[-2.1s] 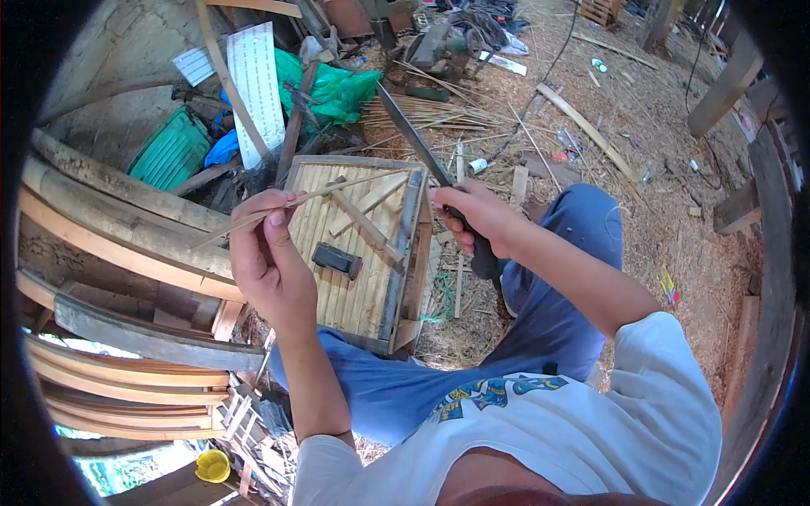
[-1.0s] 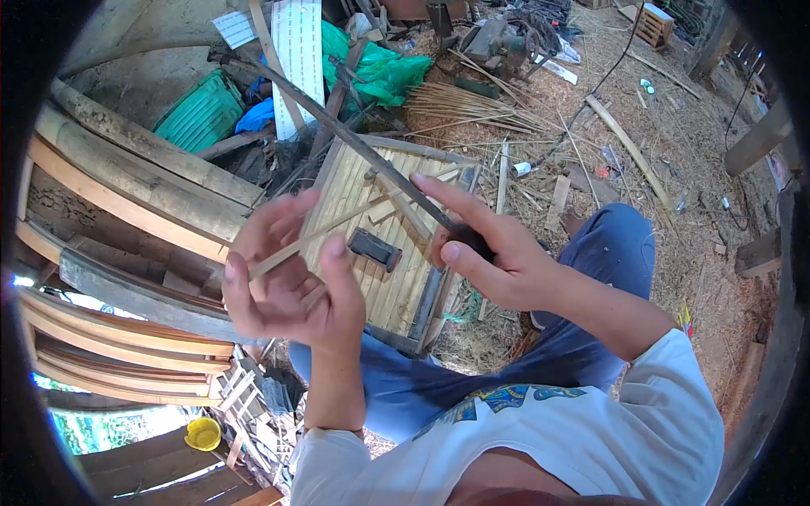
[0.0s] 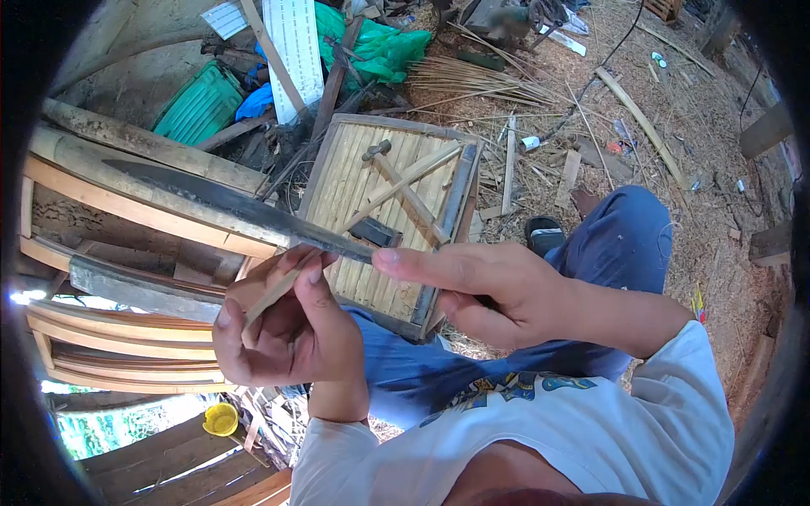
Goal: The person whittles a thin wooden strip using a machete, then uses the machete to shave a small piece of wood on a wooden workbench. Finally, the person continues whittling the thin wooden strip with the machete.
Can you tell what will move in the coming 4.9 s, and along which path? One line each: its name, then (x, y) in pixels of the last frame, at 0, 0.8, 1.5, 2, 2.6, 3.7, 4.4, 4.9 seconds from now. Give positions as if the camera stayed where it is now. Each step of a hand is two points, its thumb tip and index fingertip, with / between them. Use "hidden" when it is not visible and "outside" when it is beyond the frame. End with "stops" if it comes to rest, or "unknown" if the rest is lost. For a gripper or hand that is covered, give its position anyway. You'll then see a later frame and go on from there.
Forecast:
black-handled machete: (310, 234) (360, 191) (392, 163) (388, 182) (444, 170) (475, 169) (468, 162) (432, 186)
thin wooden strip: (344, 228) (359, 213) (356, 207) (344, 203) (333, 186) (312, 184) (320, 179) (324, 182)
left hand: (307, 262)/(206, 305) (290, 256)/(201, 291) (278, 252)/(197, 282) (262, 248)/(193, 267) (231, 227)/(183, 239) (226, 215)/(181, 227) (226, 210)/(179, 221) (227, 215)/(196, 211)
right hand: (461, 308)/(386, 260) (478, 271)/(415, 214) (467, 241)/(421, 191) (469, 240)/(429, 200) (482, 215)/(454, 178) (498, 208)/(480, 172) (499, 209)/(479, 171) (472, 230)/(472, 192)

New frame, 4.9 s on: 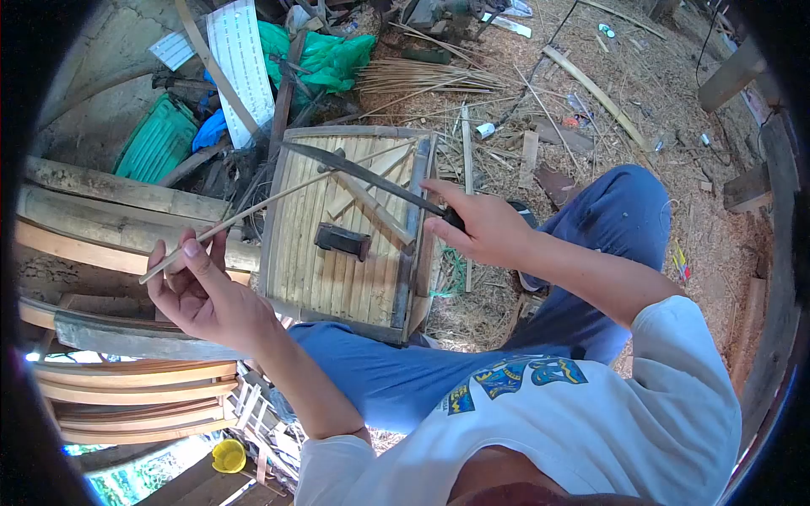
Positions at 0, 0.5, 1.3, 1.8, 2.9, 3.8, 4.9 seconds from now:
black-handled machete: (386, 185) (420, 165) (540, 111) (567, 67) (490, 109) (508, 77) (379, 156)
thin wooden strip: (276, 197) (278, 202) (347, 166) (376, 138) (337, 238) (334, 273) (353, 299)
left hand: (186, 244)/(157, 245) (190, 250)/(179, 248) (171, 255)/(167, 235) (227, 214)/(224, 228) (431, 206)/(429, 194) (408, 196)/(404, 194) (407, 206)/(405, 209)
right hand: (433, 222)/(428, 185) (447, 192)/(453, 212) (523, 104)/(518, 117) (541, 85)/(541, 95) (478, 175)/(493, 166) (496, 126)/(500, 136) (437, 189)/(466, 176)

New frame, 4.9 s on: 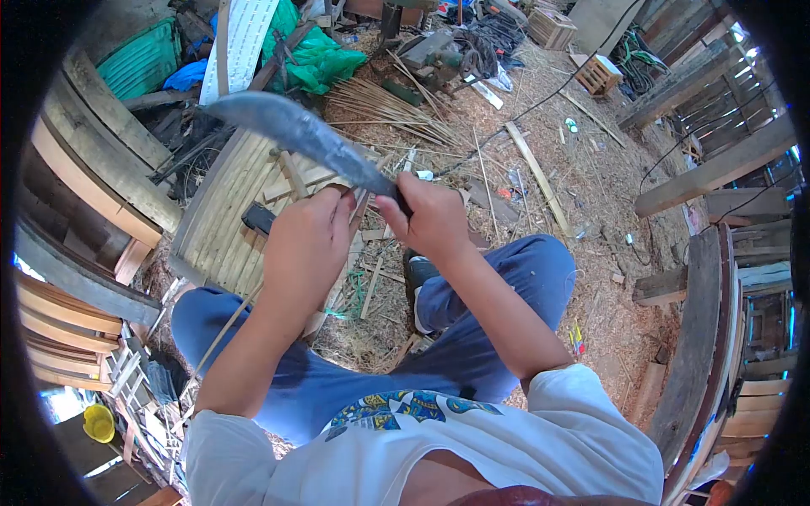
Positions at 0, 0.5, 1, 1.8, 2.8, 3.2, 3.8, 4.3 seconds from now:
black-handled machete: (339, 154) (367, 138) (348, 159) (443, 151) (466, 159) (459, 161) (438, 156) (355, 131)
thin wooden strip: (272, 271) (259, 274) (244, 275) (250, 210) (326, 92) (346, 94) (323, 81) (277, 91)
left hand: (350, 202)/(345, 206) (336, 200)/(334, 208) (318, 204)/(320, 207) (272, 173)/(283, 177) (209, 31)/(251, 39) (268, 32)/(294, 46) (268, 31)/(289, 38) (232, 62)/(163, 11)
right hand: (376, 200)/(404, 198) (399, 170)/(419, 184) (378, 206)/(402, 211) (449, 163)/(429, 196) (470, 165)/(450, 198) (465, 168)/(446, 202) (443, 167)/(426, 204) (372, 161)/(366, 214)

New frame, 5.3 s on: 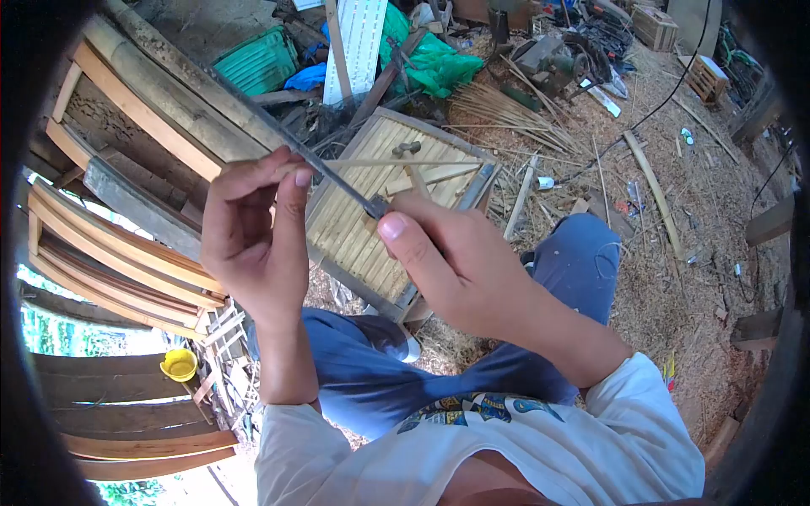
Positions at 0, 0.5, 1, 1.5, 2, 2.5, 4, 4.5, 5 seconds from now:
black-handled machete: (332, 176) (362, 164) (340, 178) (344, 211) (356, 191) (345, 198) (357, 200) (369, 177) (372, 180)
thin wooden strip: (373, 162) (376, 167) (385, 178) (392, 196) (391, 192) (393, 186) (402, 184) (382, 176) (363, 181)
left hand: (297, 175)/(279, 160) (291, 180)/(277, 169) (310, 200)/(300, 186) (306, 224)/(296, 209) (298, 224)/(291, 210) (311, 219)/(297, 204) (323, 211)/(299, 199) (302, 191)/(277, 186) (287, 195)/(270, 186)
right hand: (388, 219)/(406, 251) (404, 208)/(416, 242) (392, 222)/(405, 261) (396, 247)/(403, 265) (405, 232)/(418, 251) (404, 247)/(415, 254) (406, 255)/(422, 271) (414, 223)/(428, 249) (405, 211)/(413, 234)

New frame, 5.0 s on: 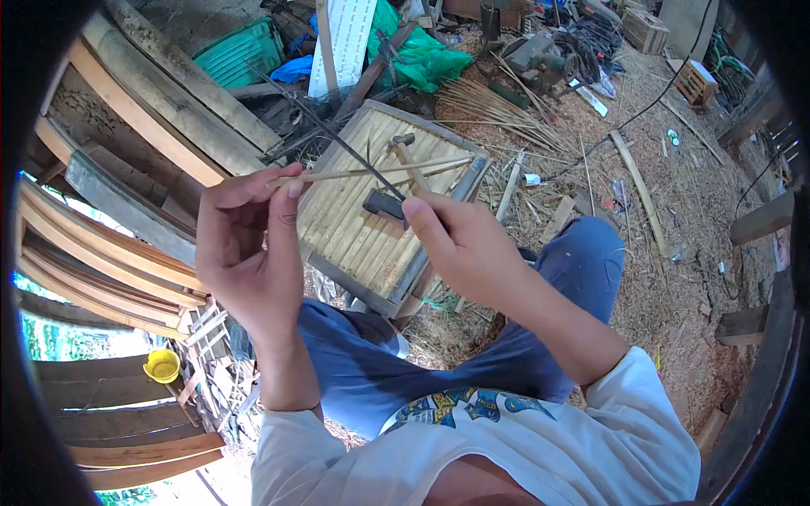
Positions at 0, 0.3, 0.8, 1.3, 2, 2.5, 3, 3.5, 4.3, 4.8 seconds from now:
black-handled machete: (373, 171) (353, 180) (378, 167) (380, 162) (373, 174) (419, 157) (435, 173) (453, 167) (413, 156) (370, 168)
thin wooden strip: (370, 171) (371, 174) (353, 178) (351, 159) (384, 157) (394, 161) (382, 162) (362, 161) (376, 165) (369, 171)
left hand: (285, 184)/(267, 174) (293, 193)/(273, 186) (282, 194)/(266, 184) (275, 175)/(255, 167) (298, 167)/(277, 155) (307, 171)/(283, 157) (294, 176)/(269, 167) (270, 175)/(255, 162) (283, 176)/(287, 152) (286, 194)/(287, 184)
right hand: (409, 204)/(414, 229) (399, 221)/(414, 239) (406, 198)/(420, 217) (420, 203)/(427, 220) (416, 215)/(422, 227) (443, 192)/(439, 207) (452, 193)/(450, 213) (465, 189)/(464, 218) (430, 185)/(429, 218) (402, 203)/(409, 224)

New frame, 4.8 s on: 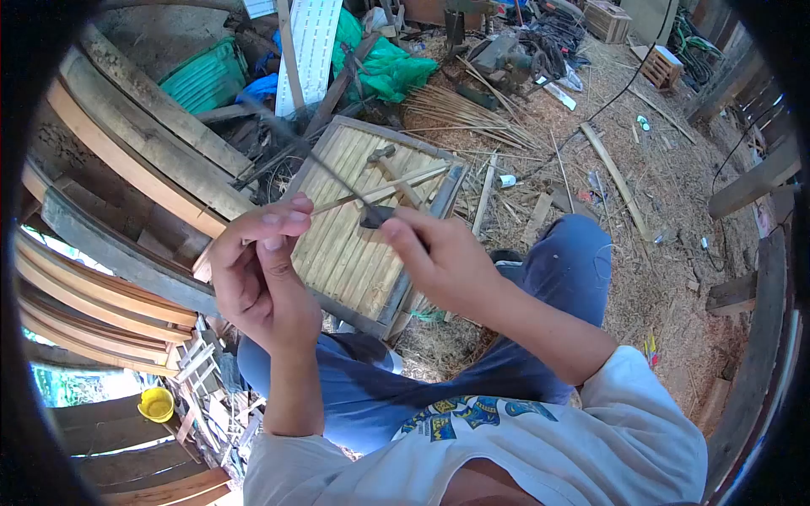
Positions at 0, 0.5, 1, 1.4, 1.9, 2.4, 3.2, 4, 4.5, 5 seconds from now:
black-handled machete: (351, 190) (354, 195) (381, 185) (390, 182) (403, 181) (416, 178) (354, 202) (385, 188) (391, 185) (402, 181)
thin wooden strip: (354, 196) (332, 210) (328, 219) (335, 218) (342, 209) (334, 211) (325, 207) (334, 202) (324, 198) (331, 198)
left hand: (267, 229)/(267, 218) (261, 243)/(263, 236) (256, 253)/(254, 247) (265, 257)/(263, 252) (253, 247)/(249, 241) (251, 241)/(249, 226) (239, 234)/(229, 221) (241, 231)/(230, 217) (233, 224)/(224, 210) (237, 223)/(227, 207)
right hand: (389, 224)/(396, 245) (383, 229)/(392, 240) (400, 216)/(400, 224) (408, 210)/(417, 227) (417, 203)/(422, 223) (426, 198)/(429, 213) (382, 240)/(394, 249) (410, 220)/(414, 229) (410, 213)/(417, 226) (420, 204)/(424, 220)

